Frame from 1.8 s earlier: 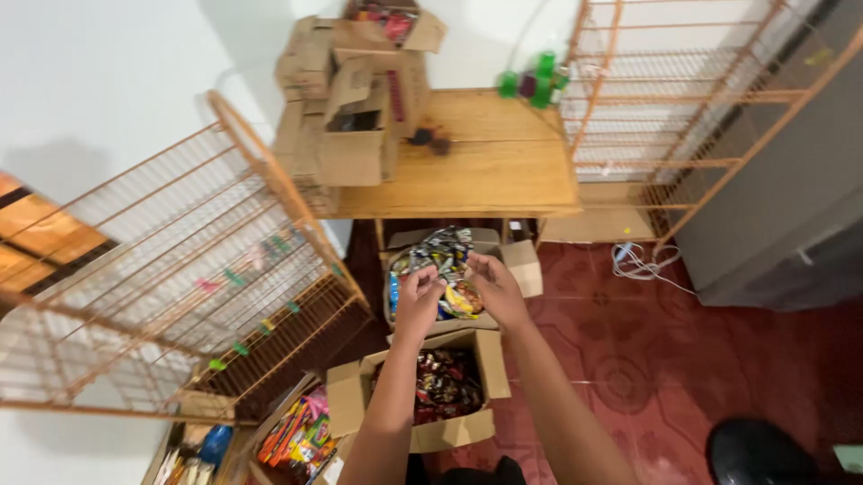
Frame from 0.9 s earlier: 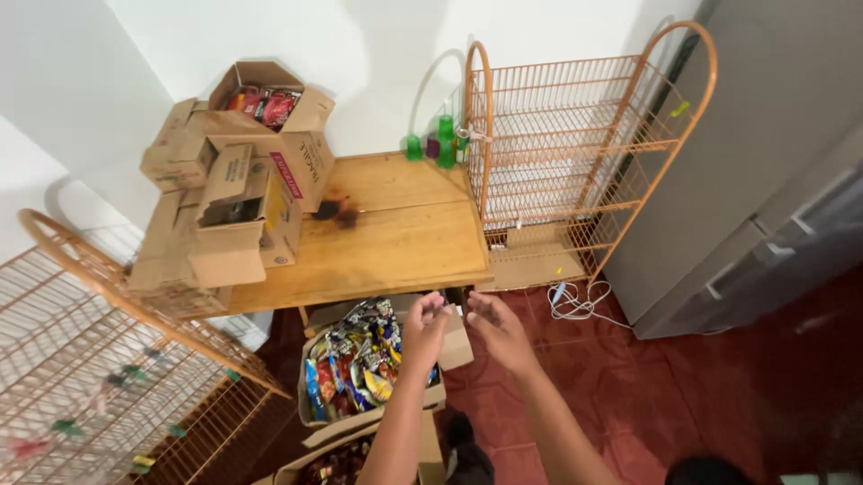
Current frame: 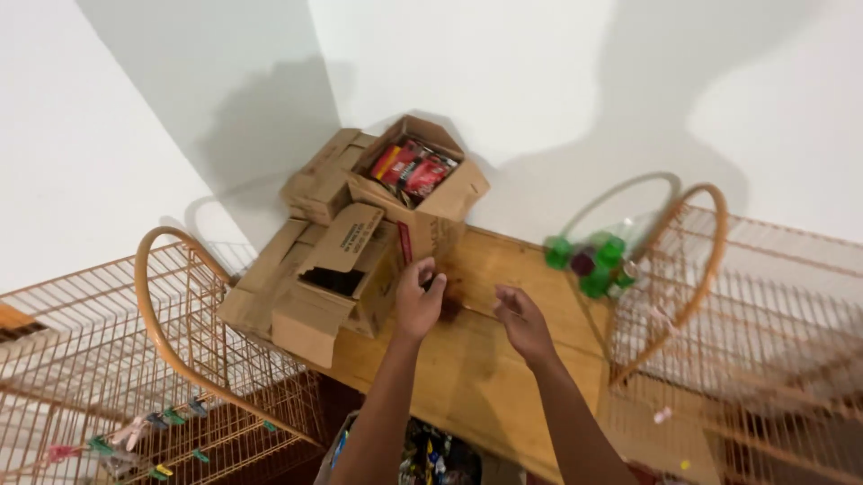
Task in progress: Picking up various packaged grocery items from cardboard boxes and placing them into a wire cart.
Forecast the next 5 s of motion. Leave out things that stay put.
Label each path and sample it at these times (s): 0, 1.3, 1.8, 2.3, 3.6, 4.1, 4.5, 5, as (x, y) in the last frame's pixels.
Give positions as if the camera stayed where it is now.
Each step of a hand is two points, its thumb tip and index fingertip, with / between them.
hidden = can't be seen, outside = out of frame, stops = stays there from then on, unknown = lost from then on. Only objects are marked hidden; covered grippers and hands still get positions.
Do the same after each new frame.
open cardboard box of coffee packets: (415, 189) (461, 232) (490, 257) (506, 275) (489, 280) stops
red Great Taste pouch with yellow stripe: (409, 171) (409, 171) (409, 171) (409, 171) (518, 304) (614, 345) (740, 335) (815, 327)
left hand: (441, 274)/(430, 259) (463, 257)/(461, 248) (469, 293)/(474, 288) (489, 297)/(488, 287) (492, 300)/(509, 290) (589, 330)/(604, 334) (719, 319)/(738, 323) (790, 312)/(797, 318)
right hand: (497, 304)/(497, 289) (491, 254)/(496, 236) (513, 300)/(522, 291) (531, 305)/(545, 288) (550, 286)/(531, 281) (662, 330)/(638, 323) (792, 328)/(767, 320) (831, 350)/(821, 331)

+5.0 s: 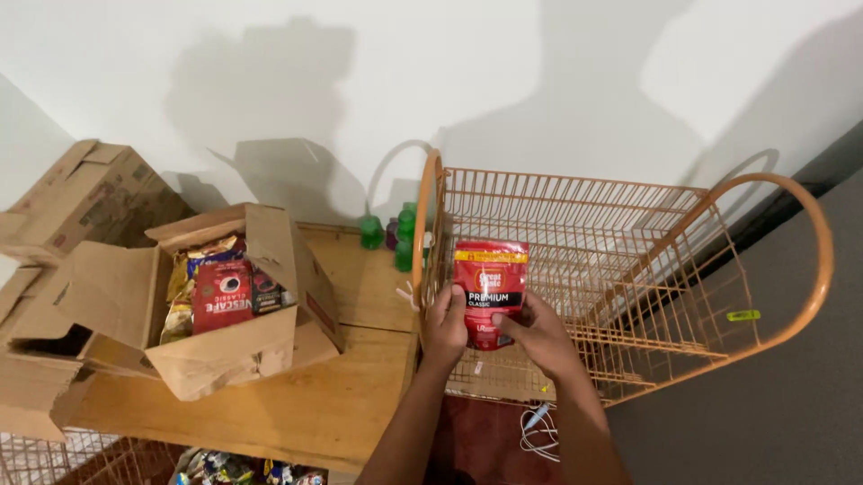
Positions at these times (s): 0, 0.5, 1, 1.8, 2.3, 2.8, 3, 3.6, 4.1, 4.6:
red Great Taste pouch with yellow stripe: (489, 292) (489, 239) (474, 200) (469, 186) (471, 193) (469, 199) stops
left hand: (456, 287)/(473, 287) (463, 256)/(455, 250) (479, 226)/(464, 209) (487, 209)/(472, 189) (485, 216)/(470, 201) (485, 215)/(473, 202) (486, 218)/(475, 203) (489, 234)/(472, 220) (499, 288)/(494, 273) (420, 359)/(426, 354)
right hand: (495, 316)/(496, 295) (489, 257)/(488, 241) (479, 211)/(479, 199) (476, 198)/(478, 190) (478, 200)/(486, 201) (480, 208)/(488, 206) (482, 212)/(490, 206) (490, 221)/(493, 216) (497, 274)/(494, 273) (437, 360)/(434, 360)

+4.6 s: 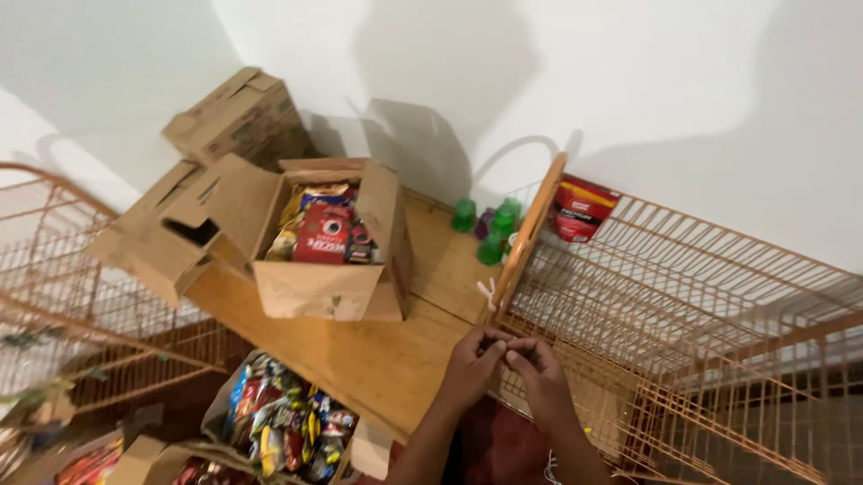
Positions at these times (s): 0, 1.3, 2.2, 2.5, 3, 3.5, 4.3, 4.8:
open cardboard box of coffee packets: (328, 245) (344, 230) (342, 239) (350, 232) (311, 225) stops
red Nescafe Classic pouch: (324, 233) (324, 233) (324, 233) (324, 233) (333, 231) (327, 148) (401, 206) (566, 247)
left hand: (501, 343)/(508, 341) (238, 201)/(234, 202) (282, 159)/(278, 140) (290, 146)/(290, 149) (242, 191)/(238, 179) (239, 197)/(251, 180) (320, 194)/(337, 196) (494, 239)/(496, 212)
right hand: (515, 351)/(511, 349) (338, 212)/(367, 201) (310, 159)/(326, 146) (325, 138)/(346, 154) (278, 198)/(294, 178) (303, 142)/(317, 149) (363, 213)/(367, 200) (555, 256)/(556, 247)

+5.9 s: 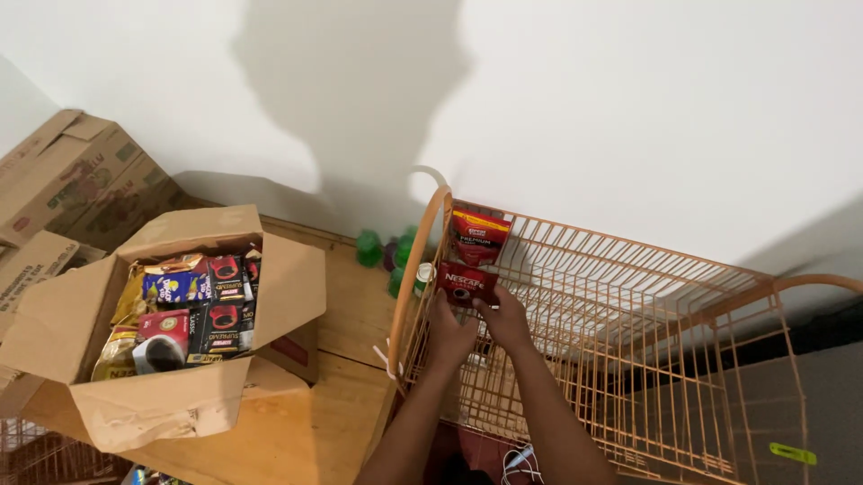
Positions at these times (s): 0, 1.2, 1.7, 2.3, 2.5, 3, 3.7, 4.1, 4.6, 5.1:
red Nescafe Classic pouch: (465, 284) (462, 315) (478, 321) (493, 312) (479, 296) (463, 294) stops
left hand: (473, 313)/(439, 284) (455, 300)/(465, 298) (459, 309)/(475, 310) (469, 312)/(489, 314) (458, 307)/(472, 302) (447, 309)/(461, 307) (459, 315)/(455, 307) (458, 313)/(454, 308) (466, 331)/(468, 320) (301, 368)/(308, 345)
right hand: (474, 299)/(479, 283) (480, 344)/(480, 329) (494, 300)/(474, 309) (488, 307)/(475, 309) (496, 299)/(483, 291) (473, 308)/(476, 287) (471, 309)/(476, 287) (472, 312)/(481, 295) (498, 328)/(503, 323) (301, 366)/(306, 359)

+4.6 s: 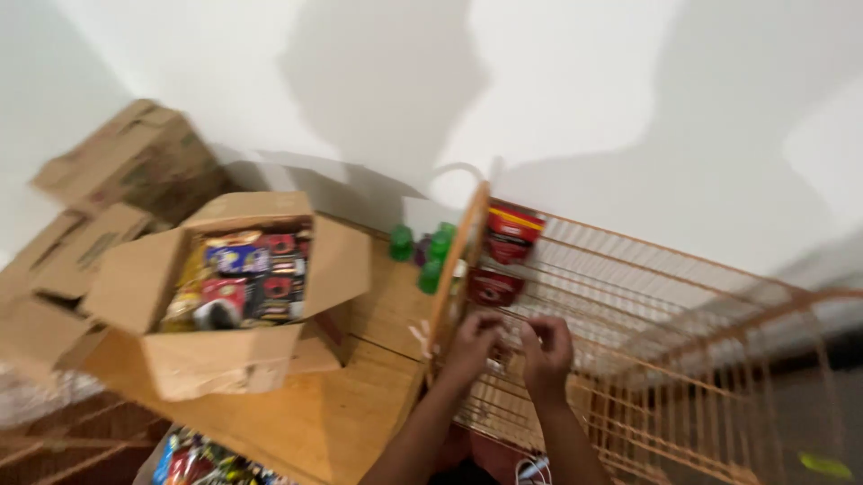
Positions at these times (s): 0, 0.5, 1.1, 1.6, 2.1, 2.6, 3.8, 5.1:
red Great Taste pouch with coffee cup picture: (221, 302) (221, 302) (221, 302) (184, 295) (213, 258) (243, 257) (298, 267) (579, 263)
left hand: (494, 327)/(496, 317) (349, 334)/(357, 315) (168, 303)/(152, 288) (135, 303)/(105, 285) (89, 310)/(81, 287) (172, 281)/(188, 293) (194, 276)/(222, 273) (506, 281)/(500, 254)
right hand: (526, 327)/(531, 323) (351, 332)/(355, 326) (215, 310)/(219, 299) (224, 301)/(232, 291) (228, 291)/(229, 289) (233, 255)/(218, 239) (305, 287)/(301, 268) (595, 281)/(586, 275)

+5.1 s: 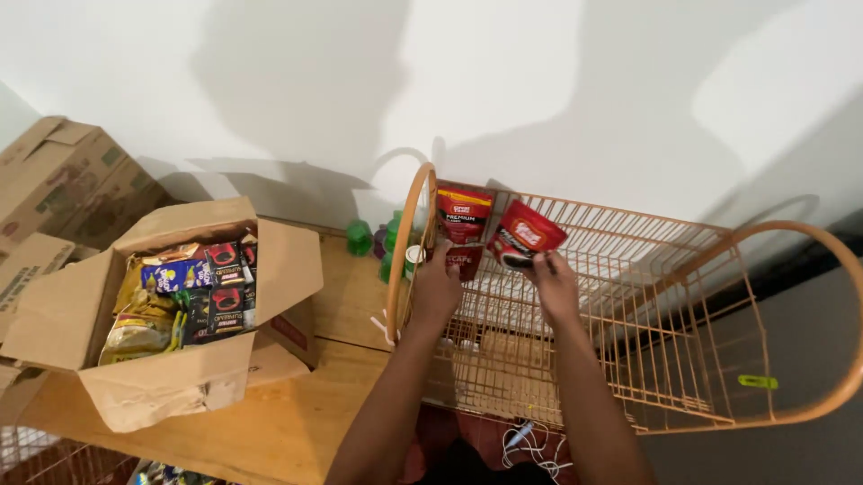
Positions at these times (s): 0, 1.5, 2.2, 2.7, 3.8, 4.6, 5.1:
red Nescafe Classic pouch: (461, 261) (466, 254) (442, 285) stops
red Great Taste pouch with coffee cup picture: (526, 237) (461, 229) (463, 249) stops
black Kopiko coffee sachet: (225, 310) (225, 310) (225, 310) (225, 310) (228, 339) (210, 307) (210, 305)
left hand: (456, 266)/(448, 241) (462, 253)/(453, 231) (490, 270)/(480, 252) (269, 323)/(258, 310) (95, 382)/(82, 378) (1, 368)/outside (2, 359)/outside
right hand: (541, 252)/(533, 247) (489, 241)/(478, 231) (531, 235)/(541, 215) (344, 313)/(342, 269) (163, 351)/(155, 340) (136, 355)/(138, 338) (101, 351)/(112, 318)

